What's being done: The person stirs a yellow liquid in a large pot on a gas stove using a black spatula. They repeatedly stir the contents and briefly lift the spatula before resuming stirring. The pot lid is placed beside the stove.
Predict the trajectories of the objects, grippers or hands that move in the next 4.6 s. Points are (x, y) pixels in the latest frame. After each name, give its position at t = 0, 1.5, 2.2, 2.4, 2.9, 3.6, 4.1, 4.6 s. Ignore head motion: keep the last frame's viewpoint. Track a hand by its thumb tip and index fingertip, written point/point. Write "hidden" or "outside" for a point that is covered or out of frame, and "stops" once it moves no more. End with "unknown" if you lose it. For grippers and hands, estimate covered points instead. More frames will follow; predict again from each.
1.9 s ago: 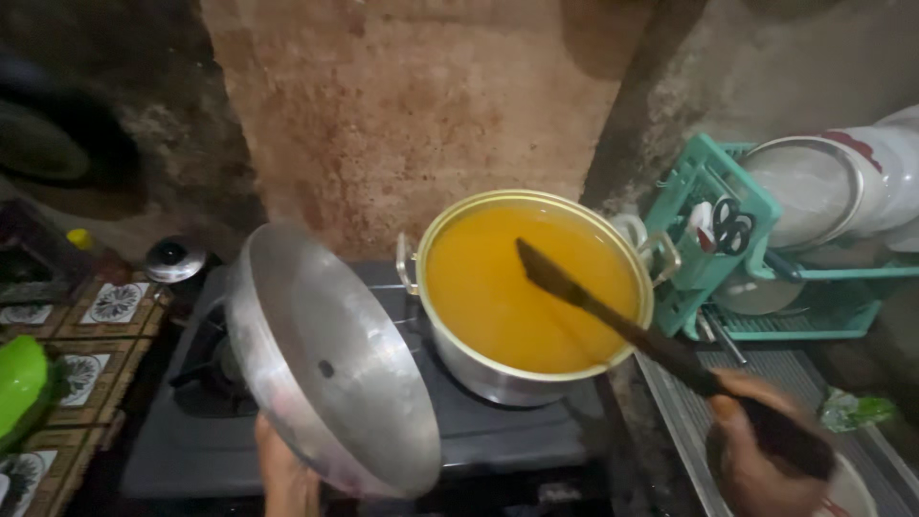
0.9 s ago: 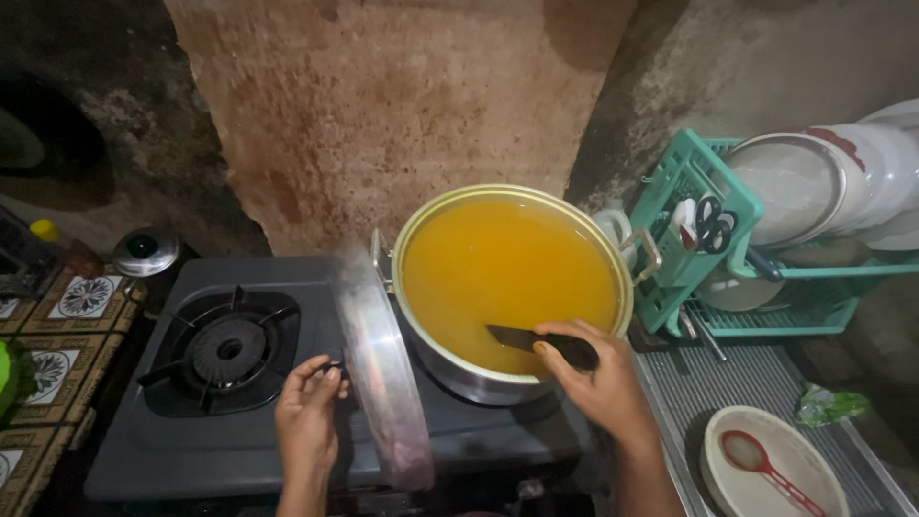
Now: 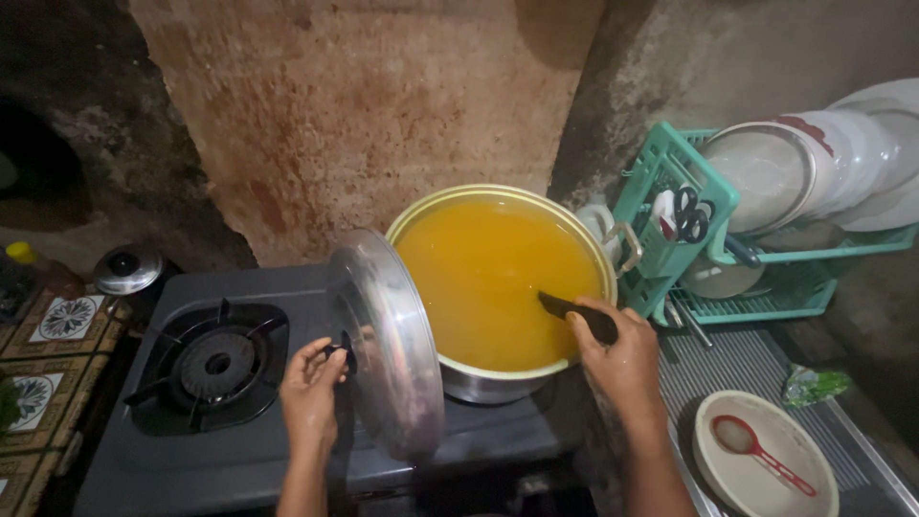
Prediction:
metal pot lid with black knob: (382, 345) (378, 319) (384, 316) (384, 315) (390, 316) (384, 318) stops
black spatula: (566, 310) (538, 323) (589, 327) (579, 332) (535, 354) (523, 322) (584, 315) (591, 334)
left hand: (340, 355)/(328, 341) (357, 352)/(343, 327) (456, 404)/(449, 374) (476, 417)/(472, 389) (488, 423)/(485, 396) (483, 421)/(479, 393) stops
right hand: (575, 317)/(584, 299) (554, 329)/(561, 314) (594, 334)/(602, 318) (585, 342)/(593, 325) (544, 365)/(550, 345) (533, 330)/(541, 314) (595, 322)/(604, 308) (600, 341)/(608, 322)

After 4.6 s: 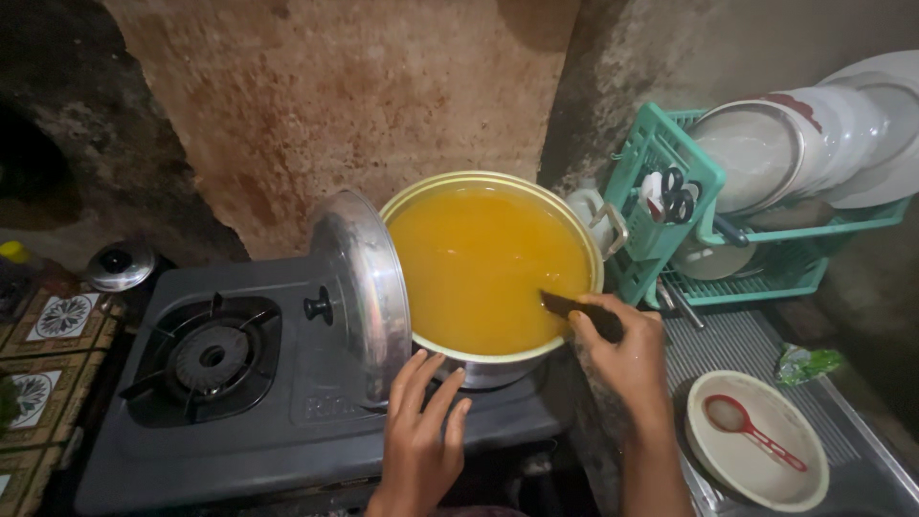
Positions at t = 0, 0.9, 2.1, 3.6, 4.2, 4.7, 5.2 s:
black spatula: (567, 309) (496, 324) (572, 309) (534, 291) (577, 305) (532, 332) (493, 340)
right hand: (576, 315)/(584, 296) (510, 328)/(515, 311) (577, 318)/(585, 299) (545, 298)/(554, 284) (588, 313)/(596, 296) (545, 341)/(552, 319) (511, 346)/(514, 326)

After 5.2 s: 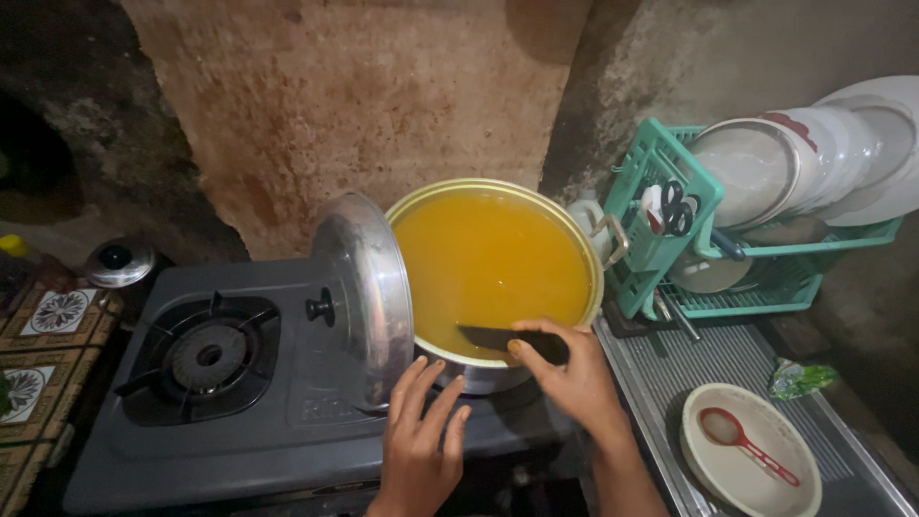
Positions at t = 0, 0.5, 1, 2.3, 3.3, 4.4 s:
black spatula: (497, 339) (514, 307) (564, 293) (491, 312) (562, 319) (570, 324)
right hand: (514, 346)/(518, 326) (528, 312)/(538, 300) (577, 298)/(587, 288) (501, 318)/(507, 298) (582, 322)/(589, 305) (582, 328)/(590, 309)

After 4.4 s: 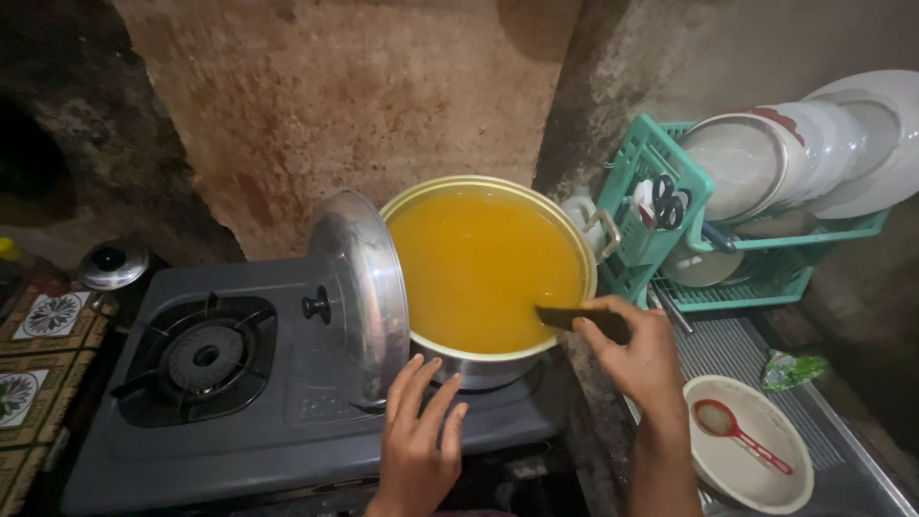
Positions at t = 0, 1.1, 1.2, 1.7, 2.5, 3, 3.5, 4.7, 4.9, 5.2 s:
black spatula: (567, 319) (508, 314) (516, 308) (557, 285) (496, 284) (483, 315) (511, 317) (579, 293) (574, 301) (554, 318)
left hand: (458, 408)/(455, 381) (455, 408)/(451, 381) (454, 407)/(451, 380) (453, 403)/(448, 377) (432, 407)/(428, 380) (440, 409)/(437, 382) (459, 402)/(457, 376) stops
right hand: (579, 323)/(587, 304) (525, 316)/(532, 300) (533, 308)/(540, 294) (565, 287)/(576, 276) (502, 287)/(508, 270) (497, 321)/(503, 301) (529, 320)/(533, 306) (587, 302)/(595, 286) (583, 309)/(591, 291) (567, 323)/(575, 302)

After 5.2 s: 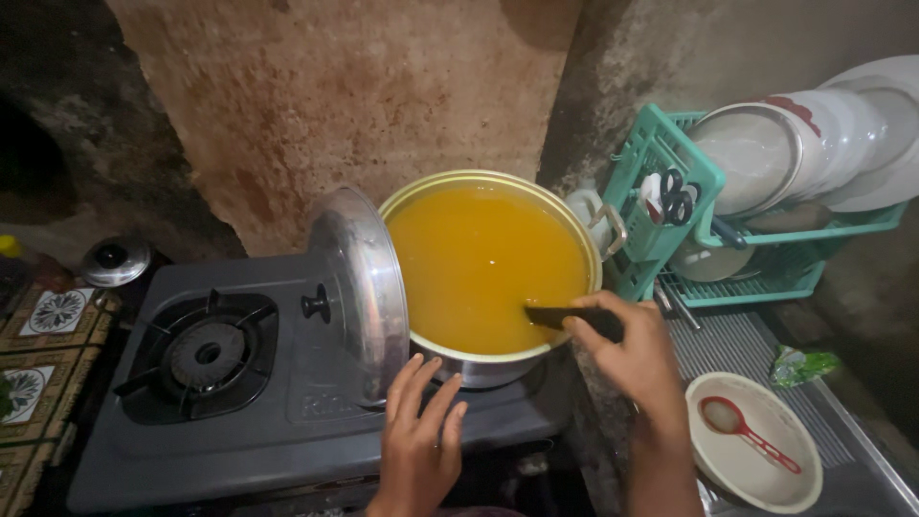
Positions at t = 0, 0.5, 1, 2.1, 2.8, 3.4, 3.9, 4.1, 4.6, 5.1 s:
black spatula: (556, 317) (494, 327) (505, 301) (520, 274) (479, 317) (528, 328) (568, 303) (579, 299) (576, 310) (523, 333)
left hand: (457, 406)/(455, 380) (458, 411)/(456, 384) (451, 415)/(448, 386) (439, 407)/(434, 380) (435, 412)/(430, 384) (461, 411)/(460, 384) (453, 414)/(452, 387) stops
right hand: (570, 323)/(577, 301) (512, 331)/(515, 314) (520, 304)/(530, 289) (526, 277)/(536, 262) (495, 321)/(499, 302) (552, 332)/(555, 314) (586, 308)/(597, 289) (589, 305)/(598, 288) (582, 316)/(589, 296) (541, 338)/(548, 317)

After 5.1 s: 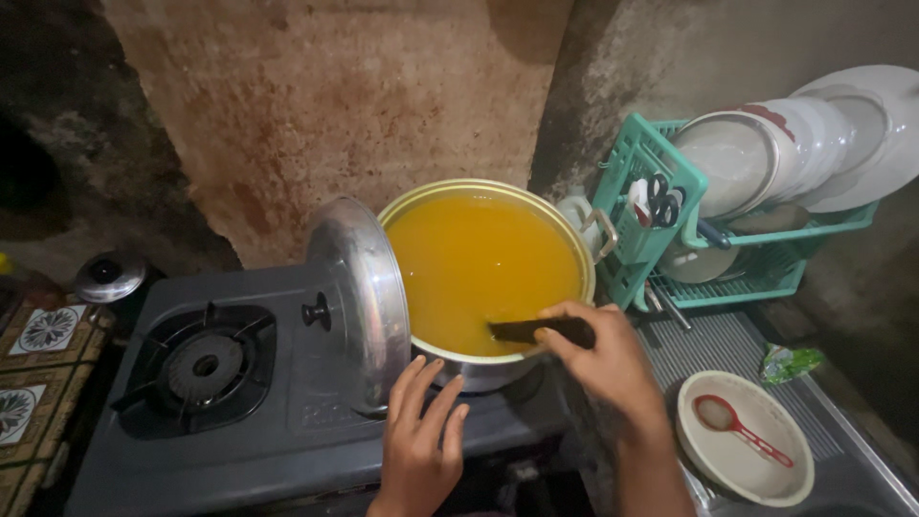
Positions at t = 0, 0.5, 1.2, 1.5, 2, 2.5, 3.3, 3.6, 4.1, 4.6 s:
metal pot lid with black knob: (356, 304) (358, 304) (355, 308) (354, 308) (348, 306) (349, 307) (324, 305) (317, 299) (300, 287) (328, 275)
black spatula: (524, 330) (500, 323) (539, 283) (541, 279) (490, 282) (477, 324) (502, 339) (509, 318) (491, 298) (463, 303)
left hand: (459, 408)/(456, 382) (455, 410)/(453, 384) (448, 412)/(444, 386) (446, 411)/(443, 386) (432, 410)/(429, 383) (431, 421)/(429, 392) (406, 429)/(377, 362) (390, 420)/(360, 356) (375, 382)/(340, 325) (401, 366)/(364, 317)
right hand: (542, 334)/(547, 314) (522, 326)/(526, 310) (552, 284)/(562, 271) (547, 280)/(557, 267) (498, 285)/(505, 268) (491, 333)/(496, 314) (510, 349)/(526, 333) (509, 331)/(522, 315) (492, 308)/(502, 291) (469, 318)/(475, 295)

